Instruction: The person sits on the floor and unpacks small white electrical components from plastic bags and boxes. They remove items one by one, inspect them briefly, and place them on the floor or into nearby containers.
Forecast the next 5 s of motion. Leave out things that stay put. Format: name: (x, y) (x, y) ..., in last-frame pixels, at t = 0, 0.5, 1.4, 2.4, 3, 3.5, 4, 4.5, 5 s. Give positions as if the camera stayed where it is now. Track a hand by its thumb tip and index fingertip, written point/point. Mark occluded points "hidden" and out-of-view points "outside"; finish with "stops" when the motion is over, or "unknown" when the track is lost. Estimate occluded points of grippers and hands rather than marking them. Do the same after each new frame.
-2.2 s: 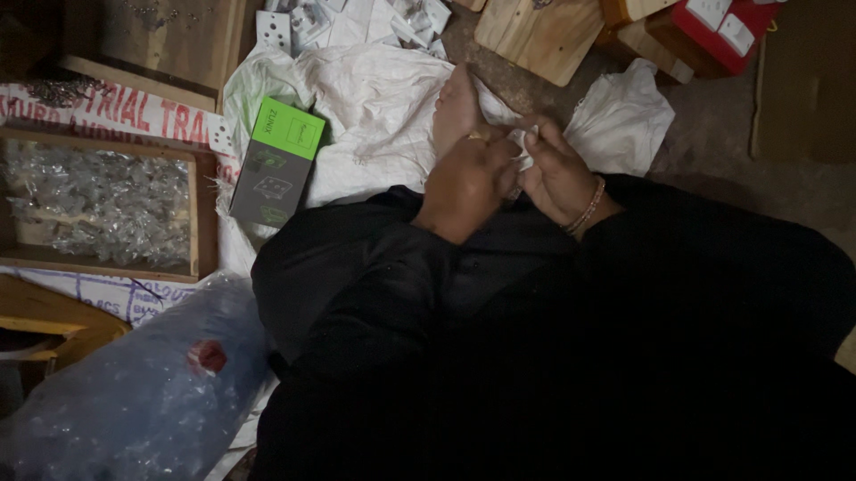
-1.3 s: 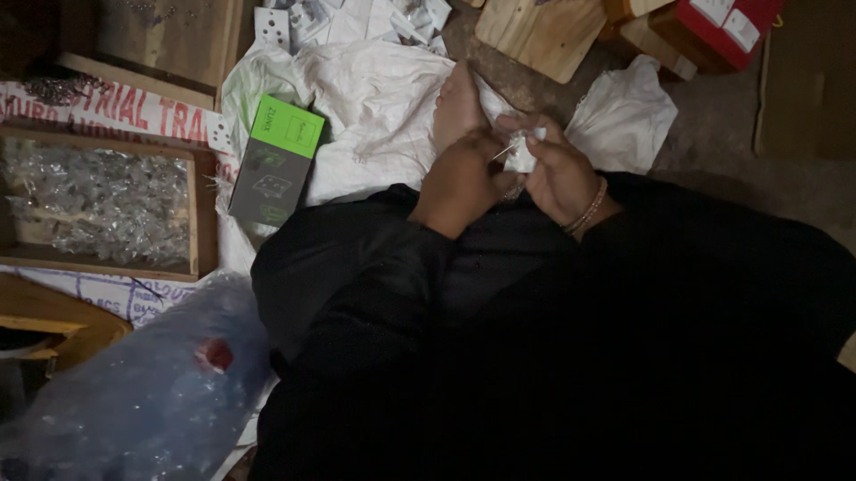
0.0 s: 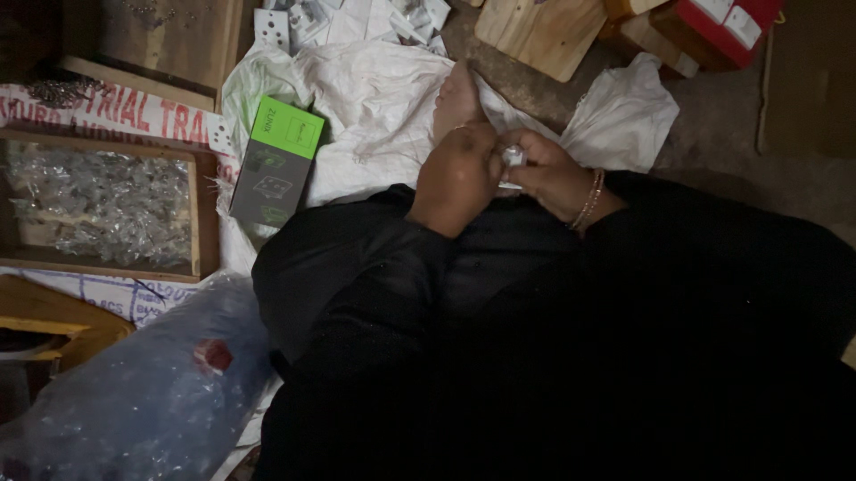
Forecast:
white socket module: (511, 167) (508, 174) (505, 177) (502, 166) (506, 159) (517, 151) (510, 156) (497, 151) (507, 170)
small clear plastic wrapper: (511, 156) (508, 160) (499, 157) (485, 146) (493, 147) (503, 126) (492, 128) (486, 130) (493, 134)
left hand: (496, 154)/(492, 145) (497, 149)/(487, 144) (494, 141)/(486, 135) (473, 130)/(468, 128) (482, 139)/(477, 131) (422, 121)/(415, 120) (481, 148)/(466, 140) (488, 139)/(481, 143) (498, 153)/(496, 141)
right hand: (505, 169)/(493, 143) (501, 176)/(491, 152) (499, 178)/(480, 153) (492, 188)/(484, 131) (498, 176)/(489, 140) (504, 168)/(514, 108) (502, 178)/(505, 107) (492, 173)/(491, 143) (497, 201)/(487, 160)

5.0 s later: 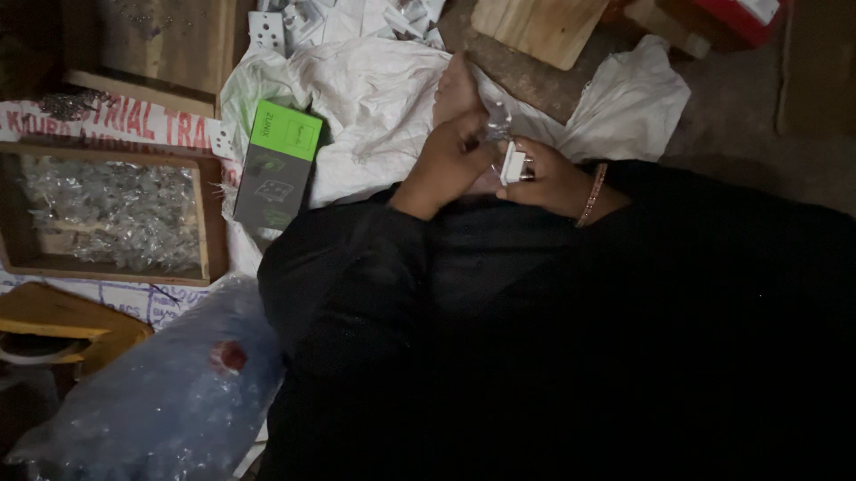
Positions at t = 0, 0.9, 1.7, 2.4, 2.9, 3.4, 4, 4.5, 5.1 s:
white socket module: (512, 163) (528, 141) hidden hidden hidden hidden hidden hidden (535, 115)
white socket module: hidden hidden hidden outside outside (537, 130) (553, 130) (529, 118) (532, 101)
small clear plastic wrapper: (496, 127) (457, 103) (500, 131) (504, 147) (521, 128) hidden hidden hidden hidden
small clear plastic wrapper: hidden hidden hidden outside outside (536, 127) (548, 128) (528, 116) (534, 107)
thin metal tool: hidden hidden hidden (418, 2) outside (451, 49) (522, 122) (509, 109) (494, 94)
left hand: (501, 147)/(500, 134) (465, 116)/(461, 113) (500, 154)/(495, 138) (432, 23)/(407, 5) (419, 17)/outside (552, 143)/(538, 96) (537, 159)/(510, 126) (539, 152)/(528, 75) (515, 106)/(513, 107)
right hand: (502, 196)/(491, 154) (521, 147)/(524, 105) (507, 143)/(508, 135) (503, 149)/(500, 151) (498, 146)/(502, 125) (540, 101)/(513, 111) (569, 96)/(544, 98) (534, 108)/(508, 97) (545, 93)/(531, 81)

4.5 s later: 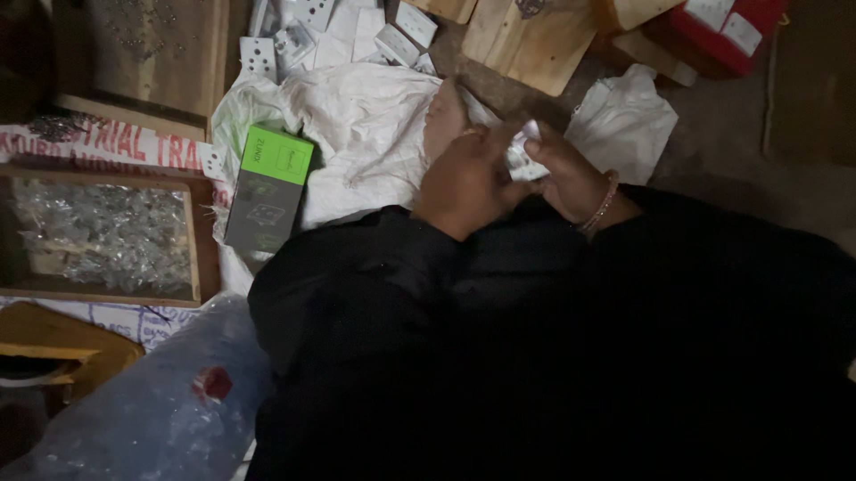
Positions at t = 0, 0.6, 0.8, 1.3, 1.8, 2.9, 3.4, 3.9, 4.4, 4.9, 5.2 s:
white socket module: (526, 155) (529, 136) (527, 137) (539, 147) (543, 159) (553, 150) (557, 141) (545, 154) (535, 156) stops
small clear plastic wrapper: (524, 152) (531, 142) (533, 146) (539, 153) (541, 159) (553, 151) (555, 143) (544, 154) (534, 156) stops
thin metal tool: (505, 143) (491, 127) (486, 122) (518, 152) (515, 146) hidden hidden hidden hidden hidden hidden
left hand: (535, 189)/(524, 114) (511, 140)/(510, 141) (499, 137)/(502, 144) (519, 169)/(514, 155) (544, 192)/(509, 166) (558, 181)/(531, 184) (549, 163)/(528, 192) (555, 180)/(519, 190) (554, 179)/(532, 120) (544, 179)/(532, 124) (552, 179)/(530, 122)
right hand: (531, 143)/(505, 129) (541, 127)/(528, 114) (548, 124)/(536, 107) (544, 121)/(537, 123) (541, 128)/(528, 126) (569, 106)/(537, 132) (568, 109)/(544, 120) (573, 109)/(538, 131) (560, 120)/(529, 130) (545, 131)/(519, 141) (557, 126)/(528, 132)

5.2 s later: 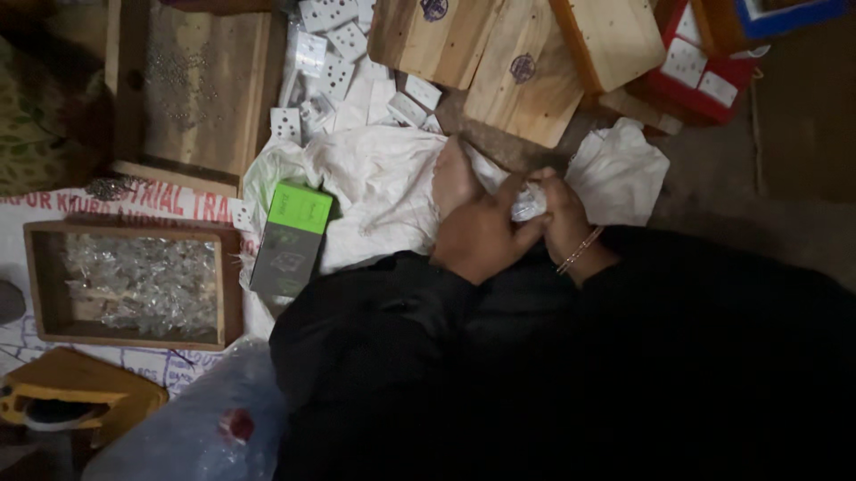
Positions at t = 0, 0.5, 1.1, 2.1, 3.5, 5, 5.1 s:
white socket module: (528, 202) (523, 209) (523, 199) hidden (532, 203) (535, 175) (532, 176)
small clear plastic wrapper: (528, 202) (523, 209) (523, 198) hidden (520, 219) (526, 198) (525, 203)
left hand: (545, 220)/(523, 170) (536, 223)/(529, 175) (531, 212)/(521, 169) (509, 190)/(495, 174) (512, 192)/(532, 180) (521, 201)/(511, 176) (521, 201)/(510, 173)
right hand: (549, 170)/(524, 175) (532, 180)/(507, 185) (540, 169)/(520, 188) (506, 223)/(505, 190) (531, 220)/(506, 204) (541, 172)/(517, 154) (534, 178)/(515, 156)

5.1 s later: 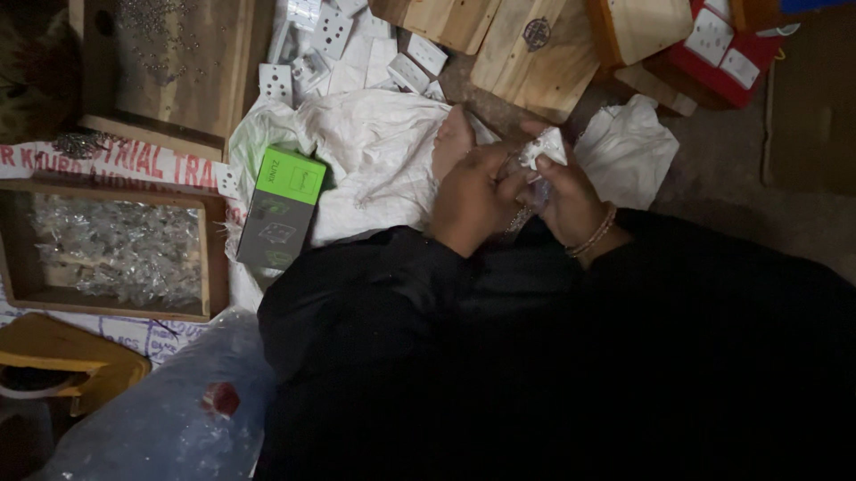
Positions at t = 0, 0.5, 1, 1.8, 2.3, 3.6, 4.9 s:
white socket module: (543, 150) (535, 158) (525, 170) (528, 169) (531, 192) (505, 155) (517, 180)
small clear plastic wrapper: (534, 178) (534, 178) (510, 170) (510, 164) (509, 163) (491, 150) (509, 170)
thin metal tool: hidden hidden (489, 145) (483, 148) (471, 139) hidden hidden
left hand: (531, 175)/(521, 145) (511, 164)/(514, 135) (496, 157)/(506, 137) (497, 165)/(506, 148) (486, 161)/(491, 144) (484, 154)/(479, 151) (515, 171)/(490, 170)
right hand: (545, 151)/(525, 128) (538, 154)/(528, 137) (514, 172)/(515, 155) (522, 163)/(525, 161) (540, 158)/(506, 147) (517, 170)/(513, 146) (511, 198)/(514, 179)

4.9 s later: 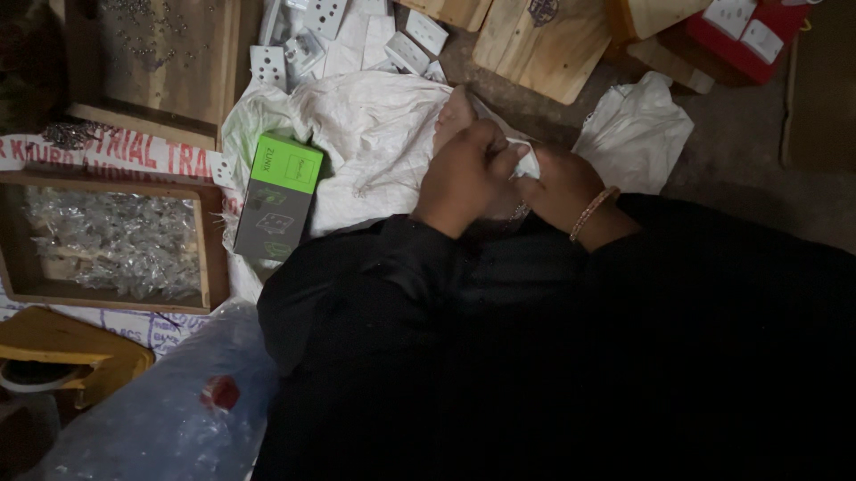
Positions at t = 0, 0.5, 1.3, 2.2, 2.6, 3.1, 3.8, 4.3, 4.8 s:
white socket module: (524, 160) (522, 160) (511, 180) (515, 167) (517, 148) (517, 133) (469, 112) (460, 101) (467, 110)
small clear plastic wrapper: (516, 150) (514, 164) (503, 195) (504, 190) (509, 172) (504, 173) (541, 131) (566, 148) hidden
left hand: (522, 152)/(496, 151) (505, 146)/(502, 136) (518, 147)/(505, 158) (498, 133)/(498, 143) (489, 144)/(491, 137) (495, 120)/(496, 133) (443, 93)/(453, 120) (435, 87)/(445, 115) (445, 93)/(449, 114)
right hand: (518, 180)/(522, 159) (518, 181)/(512, 165) (516, 188)/(516, 177) (517, 176)/(510, 128) (518, 169)/(510, 148) (519, 157)/(508, 158) (545, 139)/(553, 138) (571, 141)/(558, 128) (527, 190)/(525, 143)

